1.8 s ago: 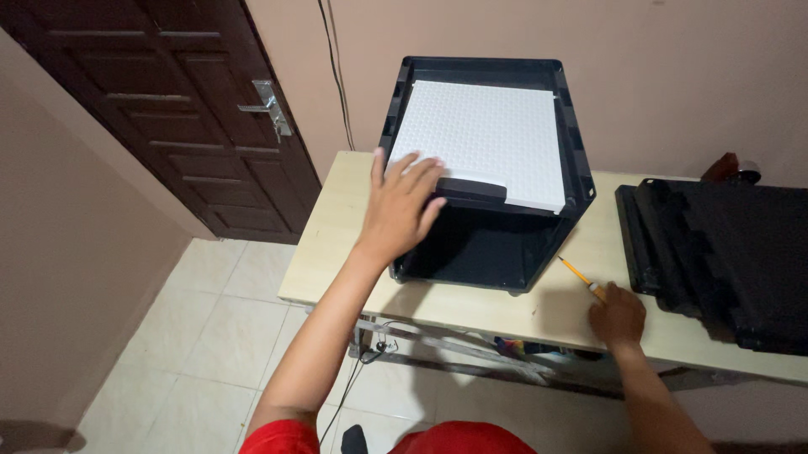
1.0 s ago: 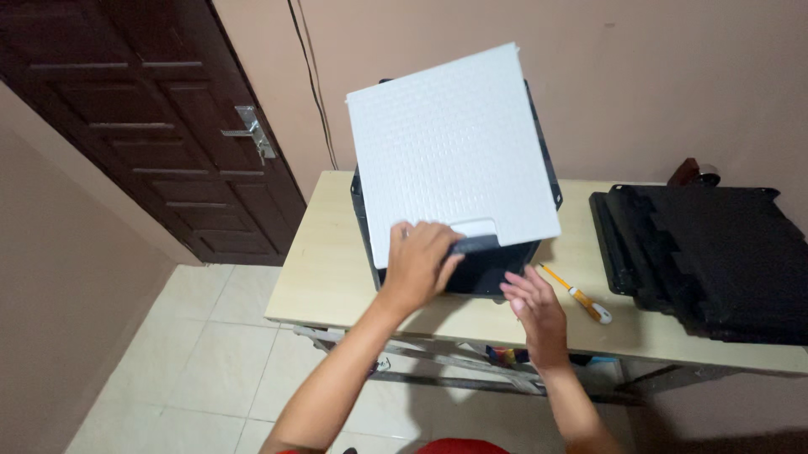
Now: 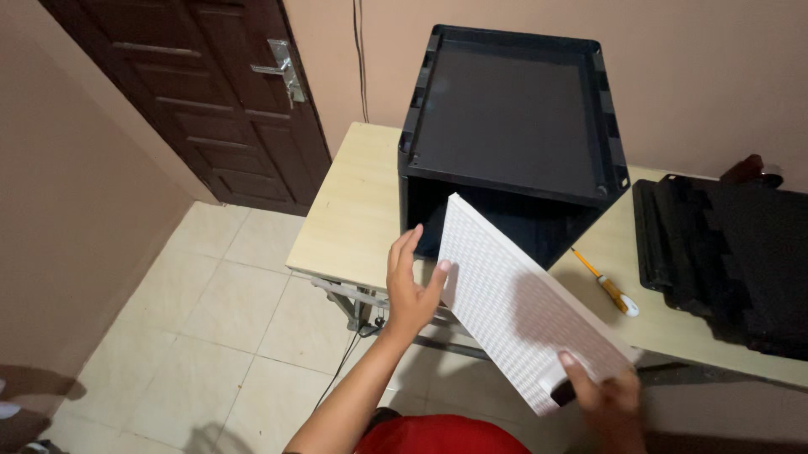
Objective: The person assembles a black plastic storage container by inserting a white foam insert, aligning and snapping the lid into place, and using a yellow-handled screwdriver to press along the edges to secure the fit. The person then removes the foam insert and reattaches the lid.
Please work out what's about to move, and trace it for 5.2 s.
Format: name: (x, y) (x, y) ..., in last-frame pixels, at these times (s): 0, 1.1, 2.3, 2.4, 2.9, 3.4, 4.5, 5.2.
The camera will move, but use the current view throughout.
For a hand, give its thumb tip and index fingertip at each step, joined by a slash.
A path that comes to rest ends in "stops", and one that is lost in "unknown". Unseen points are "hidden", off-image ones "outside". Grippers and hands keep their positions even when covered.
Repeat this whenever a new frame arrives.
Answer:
white woven-pattern door panel: (518, 306) (475, 290) (455, 290) (456, 291) (463, 281) (471, 282) (468, 284) (457, 282)
left hand: (445, 263)/(419, 229) (437, 239)/(424, 206) (401, 187)/(411, 160) (401, 186)/(411, 161) (392, 220)/(378, 187) (418, 268)/(424, 263) (420, 268)/(424, 261) (382, 219)/(366, 195)
right hand: (568, 359)/(574, 351) (503, 341)/(507, 345) (467, 349)/(468, 347) (470, 347)/(472, 345) (482, 337)/(487, 333) (485, 334)/(489, 332) (476, 334)/(479, 331) (473, 339)/(477, 337)

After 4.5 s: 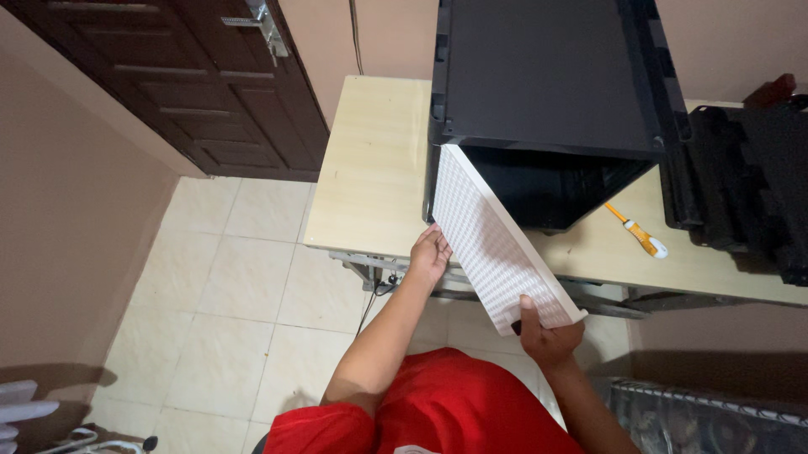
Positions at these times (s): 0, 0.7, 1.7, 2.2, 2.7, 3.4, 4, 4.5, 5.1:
white woven-pattern door panel: (497, 243) (497, 247) (492, 252) (463, 259) (433, 250) (422, 254) (428, 249) (444, 258) (458, 265)
left hand: (438, 230)/(440, 222) (402, 187)/(380, 163) (445, 156)/(453, 115) (450, 157)/(456, 116) (463, 192)/(452, 116) (446, 190)/(444, 112) (449, 189)/(446, 111) (428, 158)/(436, 108) (426, 163)/(432, 118)
right hand: (526, 299)/(528, 295) (523, 304)/(525, 301) (515, 311)/(520, 305) (453, 336)/(459, 327) (395, 340)/(417, 303) (445, 237)/(445, 221) (437, 224)/(430, 220) (456, 228)/(441, 230) (484, 275)/(481, 231)

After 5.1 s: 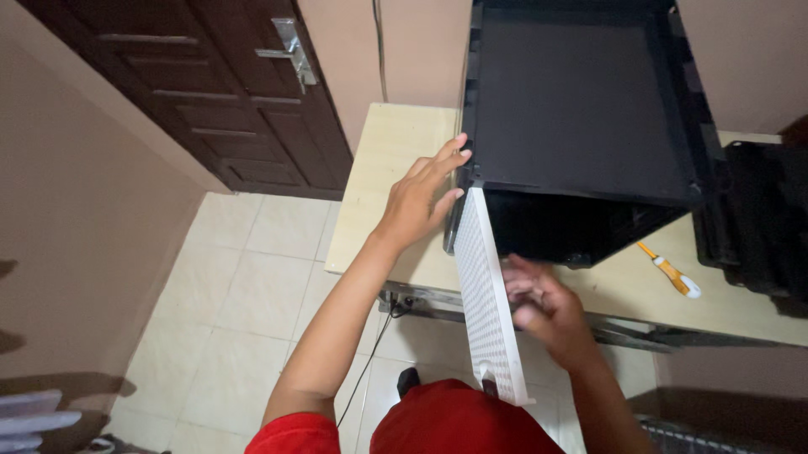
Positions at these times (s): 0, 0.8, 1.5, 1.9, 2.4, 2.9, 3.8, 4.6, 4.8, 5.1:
white woven-pattern door panel: (487, 296) (540, 257) (588, 265) (579, 259) (579, 263) (582, 260) (574, 247) (548, 253) (550, 254) (539, 270)
black plastic storage cabinet: (581, 136) (575, 133) (575, 144) (569, 141) (564, 147) (565, 144) (586, 132) (566, 135) (569, 152) (569, 152)
left hand: (458, 194)/(466, 152) (457, 188)/(479, 151) (475, 192)/(501, 166) (471, 192)/(504, 165) (473, 199)/(499, 176) (467, 191)/(499, 168) (485, 233)/(467, 201) (462, 226)/(444, 191) (462, 236)/(442, 204) (476, 292)/(449, 261)
right hand: (515, 308)/(512, 262) (617, 265)/(612, 242) (498, 235)/(535, 197) (479, 199)/(503, 178) (483, 199)/(497, 189) (473, 197)/(499, 177) (718, 255)/(706, 233) (648, 237)/(667, 220) (676, 264)/(666, 248) (610, 329)/(620, 316)

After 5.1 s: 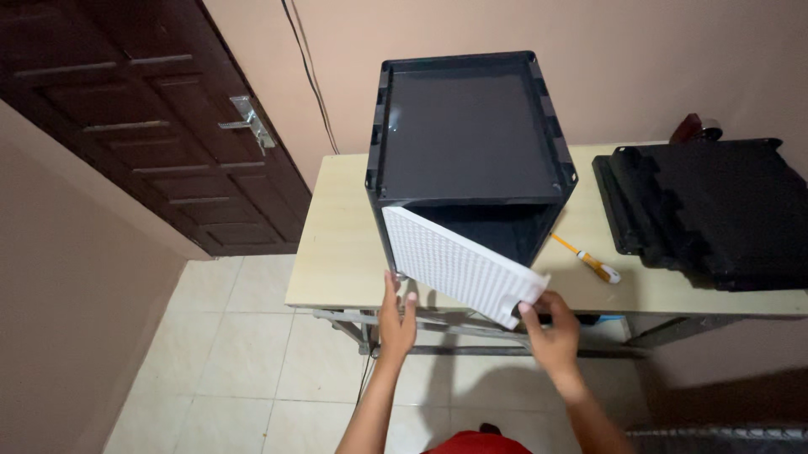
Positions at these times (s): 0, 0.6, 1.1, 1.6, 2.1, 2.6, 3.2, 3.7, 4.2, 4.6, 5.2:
white woven-pattern door panel: (461, 266) (373, 296) (348, 288) (375, 297) (453, 277) (467, 251) (468, 248) (461, 249) (459, 244) stops
left hand: (410, 294)/(386, 270) (335, 352)/(360, 323) (286, 367)/(317, 347) (328, 379)/(356, 374) (412, 369)/(434, 363) (405, 363)/(419, 355) (432, 352)/(430, 333) (527, 240)/(519, 191) (538, 221)/(531, 193) stops
right hand: (524, 307)/(533, 295) (365, 403)/(364, 357) (327, 405)/(321, 346) (361, 410)/(370, 365) (498, 328)/(505, 308) (525, 273)/(538, 269) (525, 272)/(539, 263) (522, 289)/(525, 285) stops

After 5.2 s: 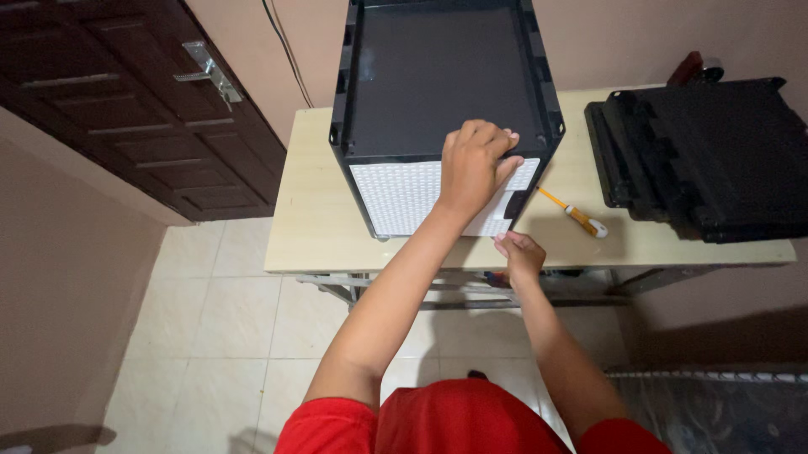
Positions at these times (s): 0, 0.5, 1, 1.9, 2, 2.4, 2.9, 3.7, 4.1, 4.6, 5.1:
white woven-pattern door panel: (439, 197) (440, 198) (440, 197) (443, 202) (442, 204) (438, 202) (420, 200) (350, 189) (347, 183) (321, 153) (311, 137)
black plastic storage cabinet: (444, 105) (445, 106) (446, 106) (442, 108) (442, 108) (432, 111) (420, 109) (422, 121) stops
left hand: (520, 163)/(515, 140) (521, 162)/(515, 140) (519, 165)/(516, 140) (471, 178)/(468, 139) (438, 177)/(421, 141) (374, 169)/(312, 159) (360, 144)/(301, 144) (321, 93)/(279, 72) (312, 87)/(282, 78) (365, 186)/(344, 170) (369, 187)/(335, 171)
right hand: (503, 237)/(506, 234) (498, 239)/(504, 235) (498, 233)/(518, 230) (526, 205)/(525, 195) (542, 179)/(542, 165) (522, 108)/(514, 91) (504, 141)/(504, 85) (379, 169)/(452, 162) (431, 189)/(486, 158) (565, 59)/(588, 62) (559, 68)/(551, 73)

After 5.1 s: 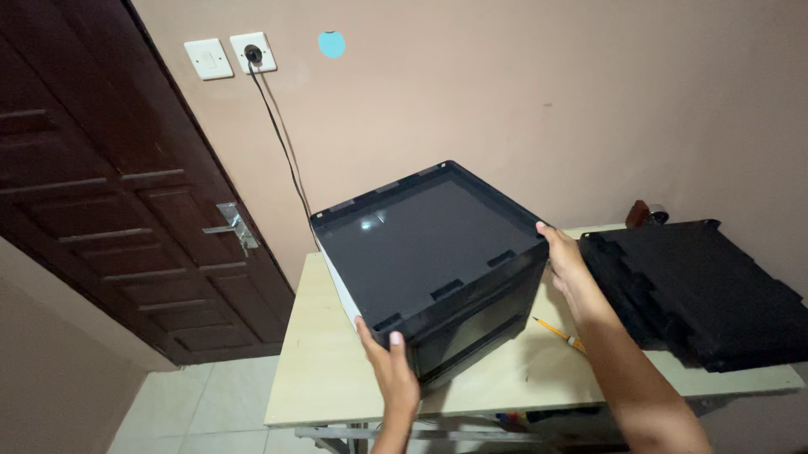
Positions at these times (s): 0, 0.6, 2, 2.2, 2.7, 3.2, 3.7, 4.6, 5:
black plastic side panel: (697, 291) (697, 291) (709, 291) (718, 294) (727, 294) (739, 316) (687, 329) (518, 376) (480, 363)
left hand: (393, 332)/(359, 317) (319, 301)/(324, 281) (370, 412)/(353, 405) (410, 422)/(389, 414) (454, 453)/(425, 443) (485, 453)/(448, 442) (530, 427)/(504, 398) (391, 394)/(401, 392) (351, 415)/(363, 410)
right hand: (541, 225)/(534, 227) (533, 267)/(525, 262) (709, 336)/(743, 364) (669, 342)/(771, 363) (702, 349)/(790, 384) (745, 385)/(807, 384) outside/(802, 433) outside/(660, 404) (614, 431)/(603, 392)

